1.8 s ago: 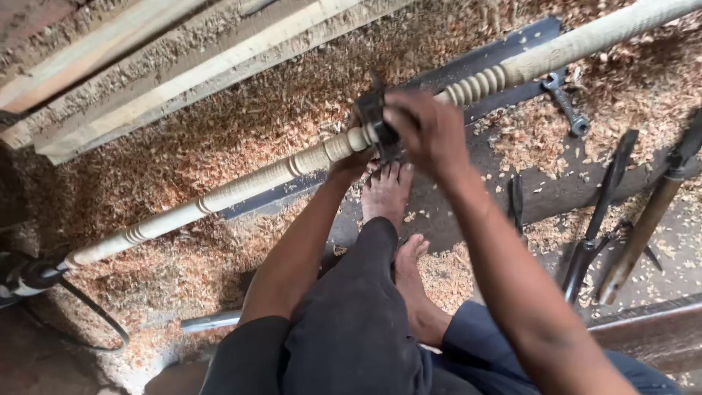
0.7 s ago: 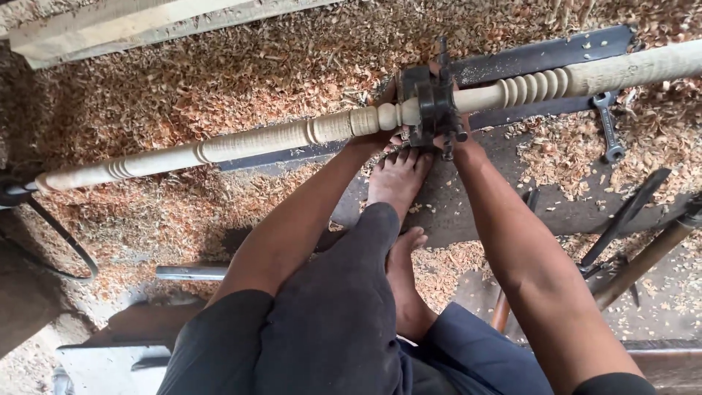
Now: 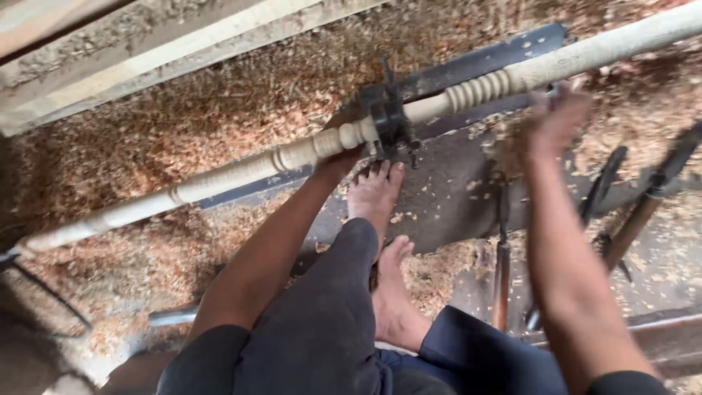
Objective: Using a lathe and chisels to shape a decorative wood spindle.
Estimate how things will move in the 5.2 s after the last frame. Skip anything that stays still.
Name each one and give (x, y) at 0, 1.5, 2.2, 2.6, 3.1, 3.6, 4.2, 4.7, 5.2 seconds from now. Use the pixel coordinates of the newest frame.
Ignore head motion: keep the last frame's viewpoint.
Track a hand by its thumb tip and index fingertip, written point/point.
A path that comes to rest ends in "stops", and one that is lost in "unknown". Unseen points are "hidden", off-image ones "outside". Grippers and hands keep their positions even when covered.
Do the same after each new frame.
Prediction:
steel open-ended wrench: (545, 106) hidden hidden hidden (425, 163) stops
black metal steady-rest collar with bolts: (387, 117) (379, 106) (378, 122) (393, 141) (374, 113) (385, 119) (378, 116) (372, 118) (369, 119)
left hand: (382, 142)/(384, 126) (352, 126)/(353, 106) (370, 125)/(369, 105) (368, 155)/(363, 148) (361, 144)/(355, 145) (393, 57)/(404, 45) (385, 59)/(379, 35) (365, 55)/(373, 36) (372, 64)/(371, 35)
right hand: (542, 95)/(563, 89) (414, 118)/(418, 103) (408, 153)/(416, 142) (403, 184)/(415, 159) (416, 142)/(419, 153) (395, 182)/(395, 147) (424, 153)/(409, 151) (411, 154)/(389, 165) (398, 159)/(385, 162)

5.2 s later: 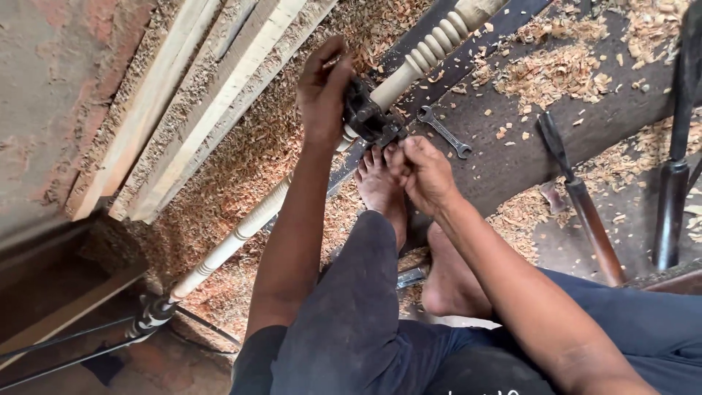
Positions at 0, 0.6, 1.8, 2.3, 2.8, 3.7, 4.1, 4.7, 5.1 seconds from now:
black metal steady-rest collar with bolts: (369, 114) (374, 113) (370, 110) (364, 113) (367, 109) (365, 116) (356, 125) (352, 125) (341, 123)
left hand: (347, 66)/(338, 41) (326, 57)/(322, 39) (317, 39)/(342, 36) (361, 42)/(358, 39) (375, 35)/(358, 19) (369, 44)/(362, 32) (372, 49)/(366, 23) (368, 40)/(362, 22) (355, 91)/(357, 77)
right hand: (415, 139)/(405, 145) (429, 129)/(416, 151) (410, 142)/(421, 127) (438, 124)/(417, 149) (440, 123)/(420, 134) (444, 122)/(423, 139) (443, 119)/(422, 152) (425, 123)/(423, 134) (441, 105)/(423, 133)

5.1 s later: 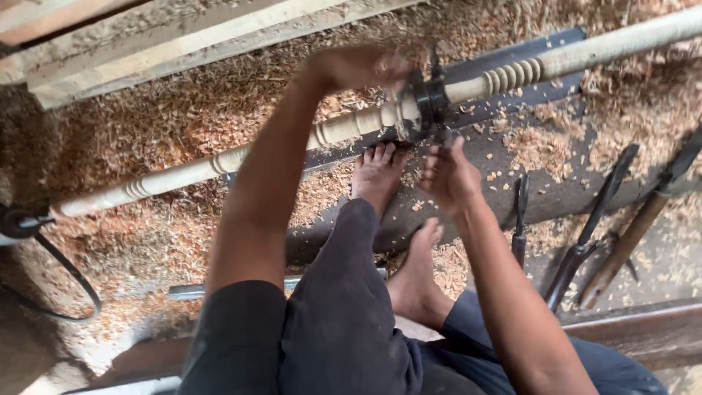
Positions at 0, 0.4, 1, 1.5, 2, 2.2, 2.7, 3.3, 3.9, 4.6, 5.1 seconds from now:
steel open-ended wrench: hidden (453, 142) (450, 174) (454, 174) (460, 169) (452, 155) (457, 123) (468, 98) (451, 82) (467, 154) (451, 215)
long turned wooden spindle: (369, 120) (379, 114) (362, 101) (366, 104) (366, 102) (369, 100) (368, 104) (373, 106) (373, 104) (366, 110) (361, 103)
black metal steady-rest collar with bolts: (430, 101) (424, 84) stops
left hand: (401, 85)/(403, 74) (355, 120)/(353, 106) (339, 113)/(339, 105) (357, 138)/(360, 120) (361, 132)/(364, 108) (355, 119)/(356, 97) (360, 131)/(362, 99) (362, 100)/(356, 95) (359, 98)/(354, 96) (362, 126)/(352, 115) (362, 134)/(342, 91)
right hand: (462, 135)/(437, 152) (451, 150)/(463, 137) (447, 163)/(446, 163) (451, 135)/(446, 152) (473, 123)/(459, 140) (461, 115)/(447, 126) (429, 135)/(445, 137) (455, 101)/(461, 81) (447, 82)/(482, 95) (445, 151)/(456, 168) (443, 218)/(455, 218)

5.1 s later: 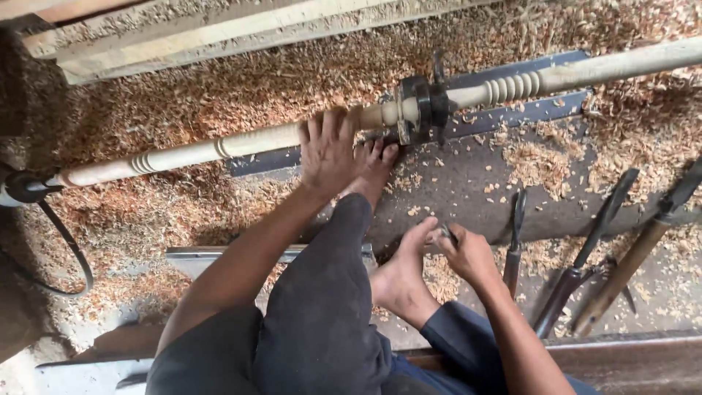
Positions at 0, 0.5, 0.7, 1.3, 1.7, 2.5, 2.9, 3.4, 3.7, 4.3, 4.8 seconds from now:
steel open-ended wrench: (448, 235) (464, 180) (454, 174) (473, 190) (468, 150) (454, 126) (467, 97) (443, 122) (429, 136) (432, 140) (434, 144)
long turned wooden spindle: (371, 116) (377, 116) (377, 121) (395, 126) (378, 121) (384, 115) (383, 117) (383, 112) (382, 113) (388, 115) (383, 111)
black metal steady-rest collar with bolts: (426, 105) (426, 105) (426, 105) (445, 115) (439, 103) stops
left hand: (368, 147)/(353, 103) (366, 142)/(366, 136) (370, 144)/(362, 147) (446, 40)/(453, 54) (377, 147)/(378, 127) (368, 109)/(367, 109) (368, 105)/(366, 111) (373, 106)/(369, 102) (371, 108)/(371, 99) (373, 118)/(374, 107) (368, 112)/(369, 106)
right hand: (439, 237)/(452, 238) (453, 177)/(446, 192) (462, 142)/(438, 152) (457, 154)/(443, 162) (436, 161)/(452, 168) (468, 105)/(483, 128) (457, 103)/(485, 123) (465, 113)/(481, 129) (473, 128)/(451, 122) (461, 100)/(487, 115) (480, 130)/(457, 132)

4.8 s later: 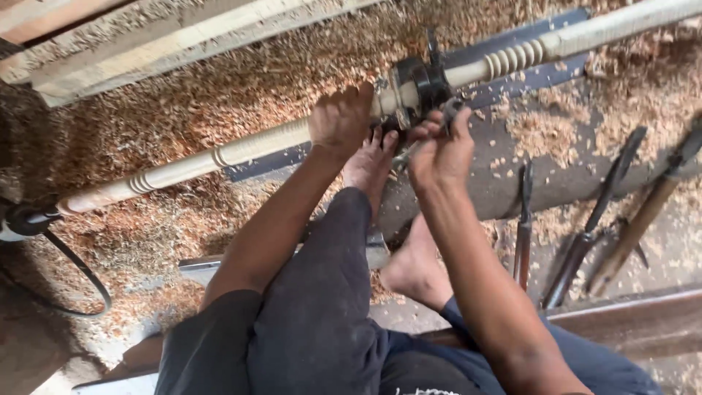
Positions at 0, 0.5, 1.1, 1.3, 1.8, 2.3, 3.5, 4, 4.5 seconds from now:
steel open-ended wrench: (426, 136) (487, 145) (461, 124) (436, 151) (465, 224) (465, 128) (424, 159) (467, 118) (464, 118)
long turned wooden spindle: (372, 106) (371, 112) (375, 110) (369, 109) (373, 118) (375, 110) (384, 109) (397, 109) (397, 109)
left hand: (357, 109)/(357, 103) (363, 140)/(365, 122) (354, 112)/(354, 107) (361, 117)/(353, 95) (379, 161)/(366, 115) (353, 118)/(357, 103) (367, 136)/(365, 114) (417, 51)/(386, 25) (417, 58)/(375, 11)
right hand: (472, 117)/(448, 122) (505, 121)/(490, 138) (455, 122)/(459, 127) (460, 127)/(447, 136) (471, 210)/(463, 216) (464, 126)/(471, 136) (467, 135)/(443, 140) (445, 127)/(453, 134) (485, 123)/(466, 109)

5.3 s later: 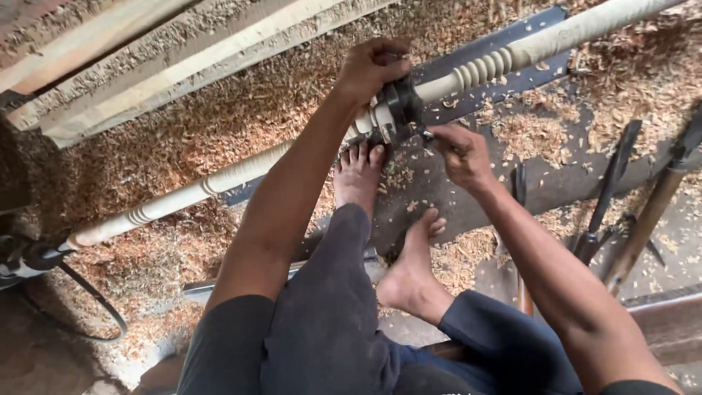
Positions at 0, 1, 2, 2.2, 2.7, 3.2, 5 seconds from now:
steel open-ended wrench: (431, 136) (433, 108) (433, 125) (464, 121) (457, 96) hidden (442, 191)
black metal steady-rest collar with bolts: (400, 103) (407, 104) (405, 100) (403, 98) (409, 107) (407, 101) (428, 85)
left hand: (408, 70)/(405, 51) (417, 62)/(398, 48) (410, 49)/(391, 42) (407, 46)/(398, 52) (418, 90)/(413, 71) (413, 112)/(428, 77) (333, 192)/(310, 202)
right hand: (435, 139)/(425, 133) (432, 108)/(443, 123) (457, 126)/(436, 114) (444, 128)/(435, 127) (456, 106)/(452, 105) (439, 96)/(437, 116) outside

